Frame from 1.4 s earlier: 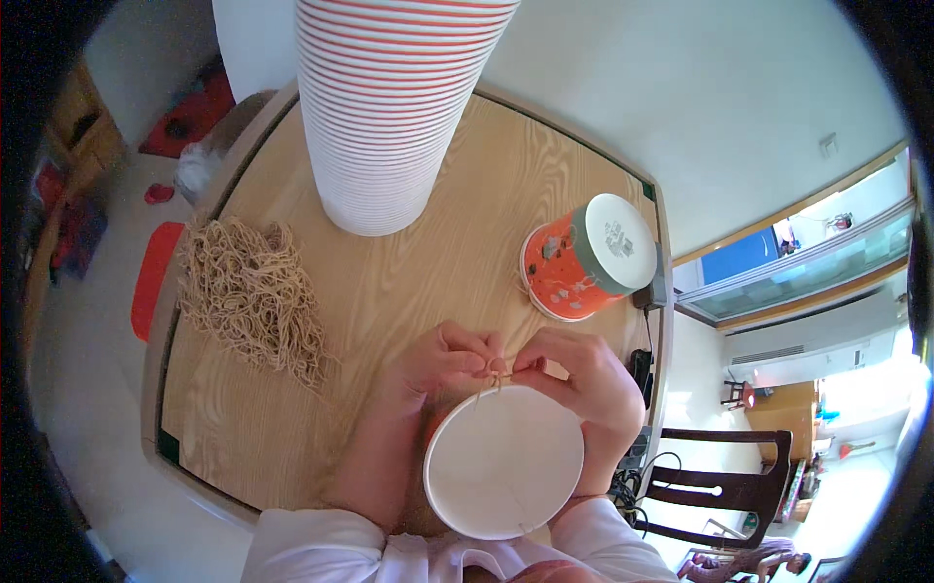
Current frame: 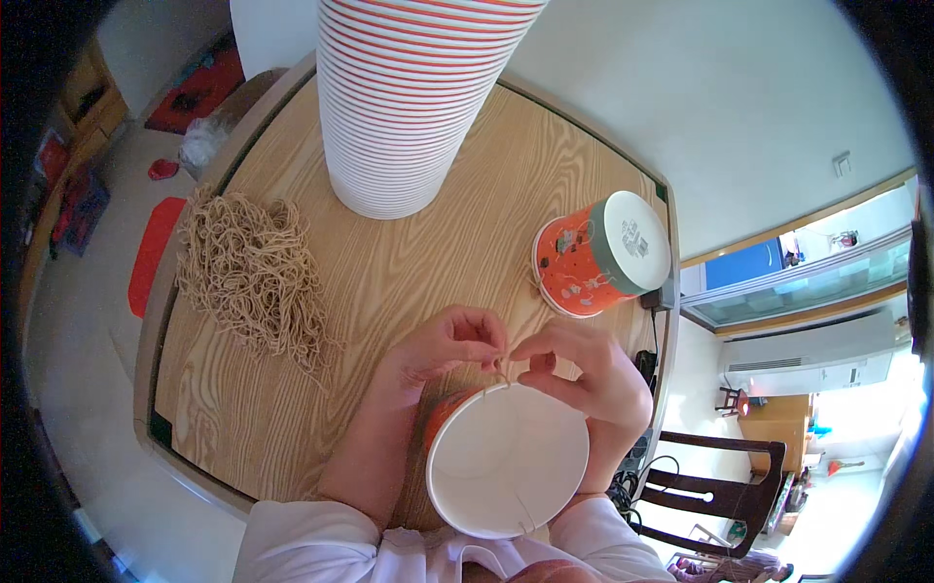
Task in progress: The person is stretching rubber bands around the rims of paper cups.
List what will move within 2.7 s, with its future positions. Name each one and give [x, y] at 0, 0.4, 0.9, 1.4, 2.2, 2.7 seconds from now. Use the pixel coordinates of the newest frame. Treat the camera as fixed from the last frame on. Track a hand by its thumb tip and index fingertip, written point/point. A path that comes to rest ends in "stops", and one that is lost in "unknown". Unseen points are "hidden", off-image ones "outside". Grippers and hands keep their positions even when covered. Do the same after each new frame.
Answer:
left hand: [496, 358]/[497, 352] [489, 361]/[486, 356] [471, 362]/[470, 359] [479, 344]/[482, 342] [499, 376]/[507, 359] [500, 372]/[504, 360]
right hand: [530, 375]/[521, 356] [520, 396]/[502, 379] [531, 383]/[516, 378] [513, 375]/[512, 364] [509, 372]/[512, 354] [519, 360]/[514, 346]

